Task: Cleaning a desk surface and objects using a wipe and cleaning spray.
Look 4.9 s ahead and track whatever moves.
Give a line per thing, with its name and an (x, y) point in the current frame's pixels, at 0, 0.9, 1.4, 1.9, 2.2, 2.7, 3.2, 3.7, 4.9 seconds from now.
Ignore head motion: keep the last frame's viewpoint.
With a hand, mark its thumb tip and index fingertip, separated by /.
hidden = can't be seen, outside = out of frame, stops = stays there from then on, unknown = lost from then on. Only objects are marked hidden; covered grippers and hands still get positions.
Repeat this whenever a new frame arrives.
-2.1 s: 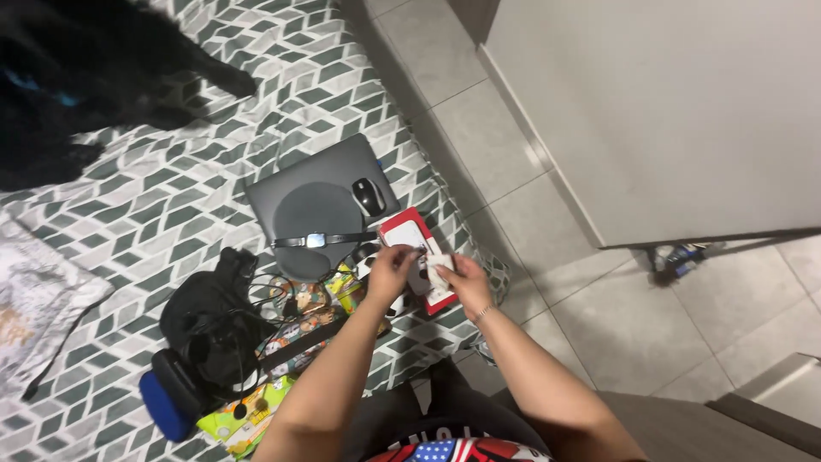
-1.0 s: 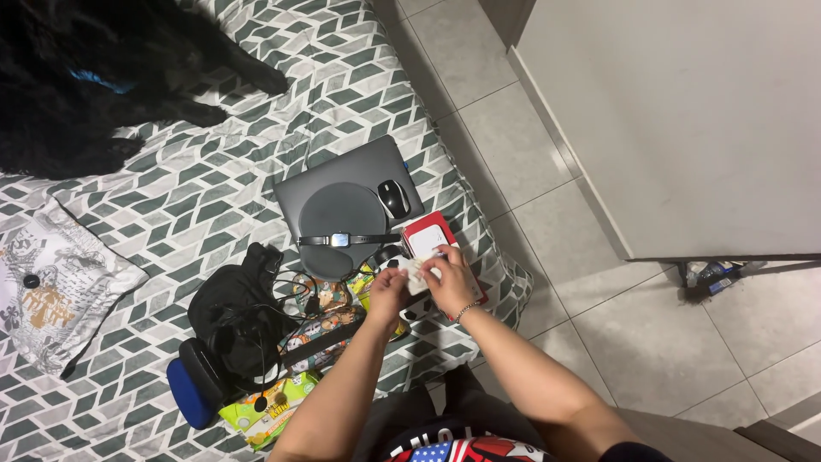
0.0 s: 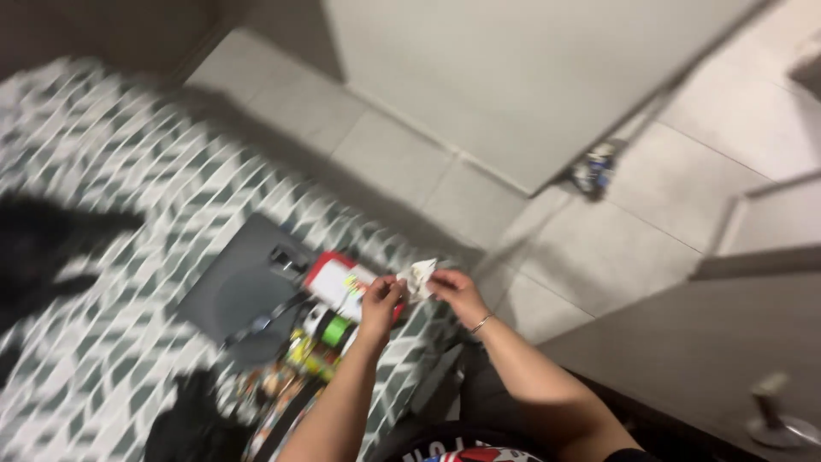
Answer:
crumpled used white wipe: (418, 278) (685, 201) (681, 140) (681, 140) hidden hidden hidden hidden hidden
left hand: (400, 282)/(400, 282) (636, 163)/(627, 169) (700, 136)/(688, 144) (732, 141)/(721, 149) outside outside outside outside outside
right hand: (431, 282)/(429, 272) (659, 214)/(660, 219) (663, 181)/(638, 193) (704, 200)/(686, 201) outside/(805, 234) (813, 443)/outside outside outside outside

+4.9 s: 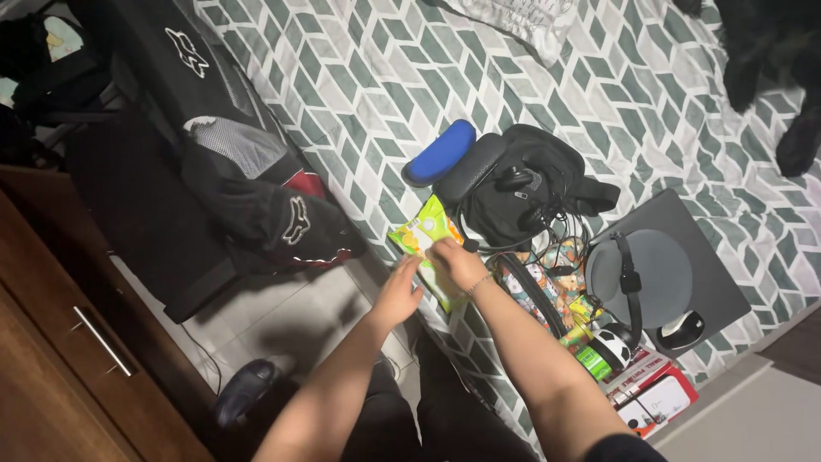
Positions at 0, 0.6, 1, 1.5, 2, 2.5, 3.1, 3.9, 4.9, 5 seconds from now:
large white wet wipe: hidden hidden hidden (422, 276) outside outside outside outside outside outside
left hand: (422, 285)/(419, 257) (431, 300)/(443, 272) (438, 294)/(441, 270) (424, 306)/(401, 242) outside/(157, 452) outside outside outside outside outside
right hand: (435, 261)/(433, 252) (442, 261)/(449, 256) (446, 259)/(451, 257) (440, 263)/(442, 256) outside/(106, 457) outside outside outside outside outside

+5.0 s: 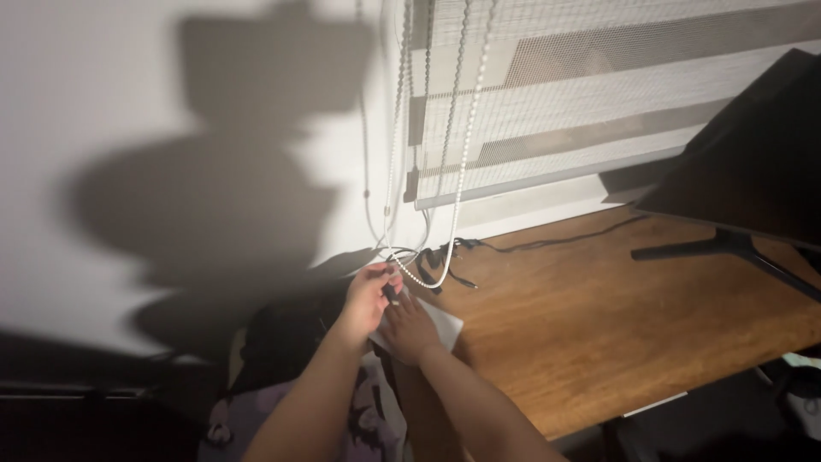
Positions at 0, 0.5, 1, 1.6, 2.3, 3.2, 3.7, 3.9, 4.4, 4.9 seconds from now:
large white wet wipe: (421, 326) (472, 290) (414, 294) (513, 294) (535, 324) (456, 412) (522, 417) (610, 360) (493, 433) (669, 336)
black cable with plug: (390, 284) (374, 292) (380, 286) (404, 315) (390, 318) stops
coiled black power cord: (443, 259) (462, 253) (453, 257) (476, 241) (463, 255) stops
left hand: (386, 275)/(384, 266) (370, 282)/(371, 271) (372, 290)/(371, 275) (406, 303)/(404, 293) (407, 301)/(393, 296) (366, 417)/(369, 402) outside/(387, 454) outside/(398, 444) (409, 446)/(416, 425) (455, 367)/(458, 355)
right hand: (384, 325)/(385, 296) (438, 268)/(450, 257) (385, 280)/(411, 258) (481, 278)/(505, 262) (506, 310)/(532, 291) (432, 446)/(412, 408) (514, 440)/(492, 415) (571, 370)/(568, 341) outside/(455, 438) (629, 323)/(653, 301)

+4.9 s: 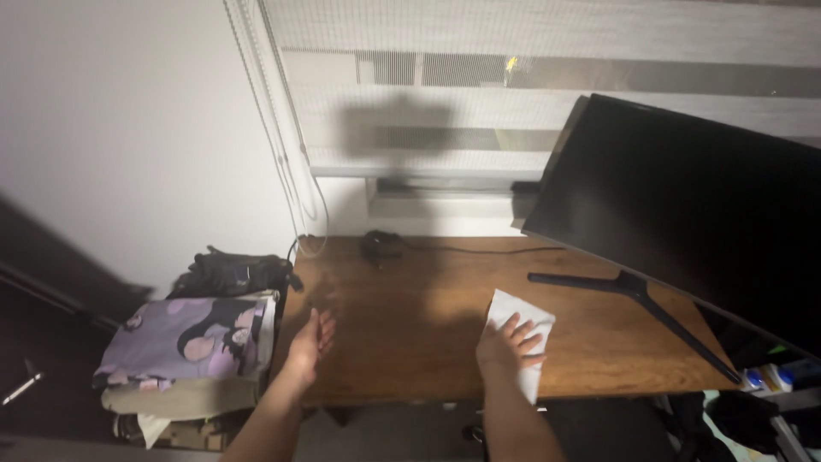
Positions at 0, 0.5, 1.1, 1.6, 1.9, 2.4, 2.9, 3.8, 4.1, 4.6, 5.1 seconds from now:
large white wet wipe: (518, 339) (346, 300) (418, 269) (399, 276) (450, 260) (481, 262) (534, 321) (578, 353) (438, 314) (523, 342) (503, 343)
left hand: (313, 311)/(330, 311) (310, 295)/(322, 293) (371, 266)/(380, 261) (373, 247)/(378, 245) (373, 261)/(379, 256) (388, 267)/(394, 253) (426, 280)/(433, 267) (418, 279)/(426, 269) (429, 278)/(436, 267) (406, 280)/(413, 270) (475, 308)/(483, 300)
right hand: (485, 319)/(513, 307) (325, 312)/(331, 285) (385, 258)/(402, 241) (375, 263)/(384, 252) (424, 252)/(437, 241) (458, 249)/(481, 243) (514, 317)/(540, 304) (549, 331)/(588, 335) (405, 309)/(430, 289) (498, 317)/(530, 313) (473, 336)/(500, 317)

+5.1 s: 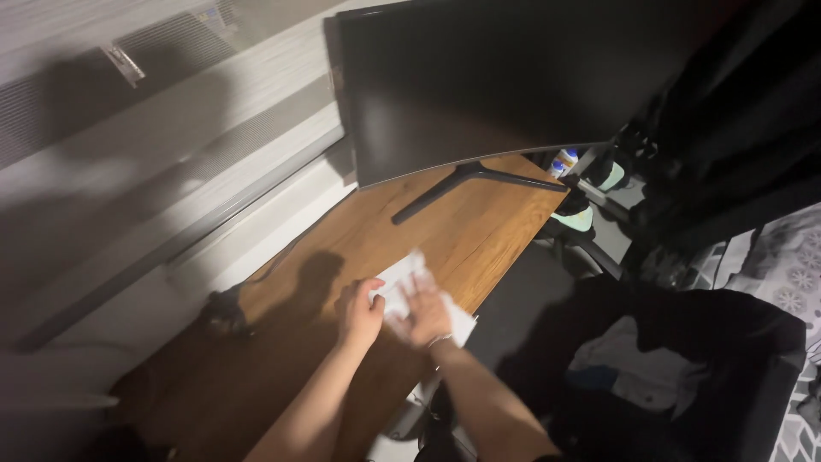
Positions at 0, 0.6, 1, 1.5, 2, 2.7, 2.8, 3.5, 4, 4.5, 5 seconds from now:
large white wet wipe: (421, 300) (491, 212) (432, 239) (494, 205) (461, 217) stops
left hand: (378, 296)/(379, 284) (410, 278)/(387, 230) (404, 278)/(378, 225) (406, 279)/(378, 228) (406, 283)/(377, 229) (408, 278)/(378, 230) (398, 256)/(375, 226) (392, 211)/(391, 211) (412, 201)/(413, 201) (413, 199)/(417, 190) (406, 225)/(405, 220)
right hand: (393, 316)/(402, 280) (468, 200)/(496, 188) (407, 241)/(418, 215) (471, 207)/(491, 189) (436, 215)/(459, 196) (444, 237)/(455, 211) (446, 232)/(459, 206) stops

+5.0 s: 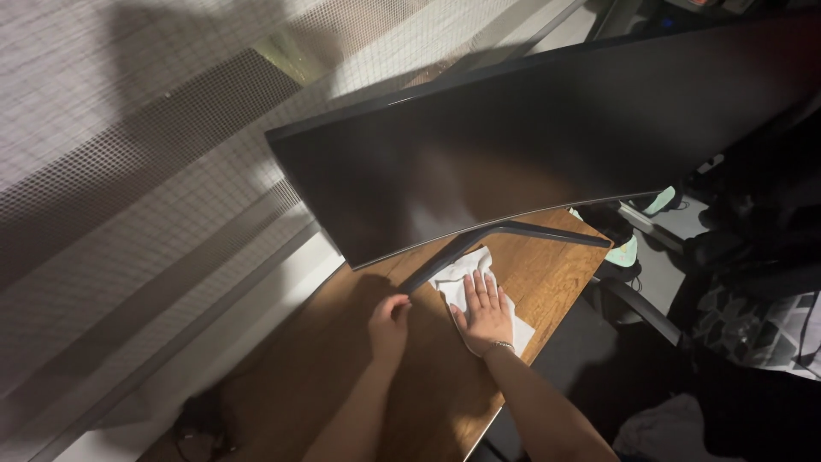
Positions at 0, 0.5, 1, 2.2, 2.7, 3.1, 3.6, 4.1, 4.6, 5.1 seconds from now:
large white wet wipe: (480, 298) (486, 352) outside hidden outside outside outside hidden outside outside
left hand: (408, 304)/(406, 299) (447, 340)/(443, 327) outside outside outside outside outside outside outside outside
right hand: (453, 307)/(470, 273) (461, 359)/(467, 325) outside unknown

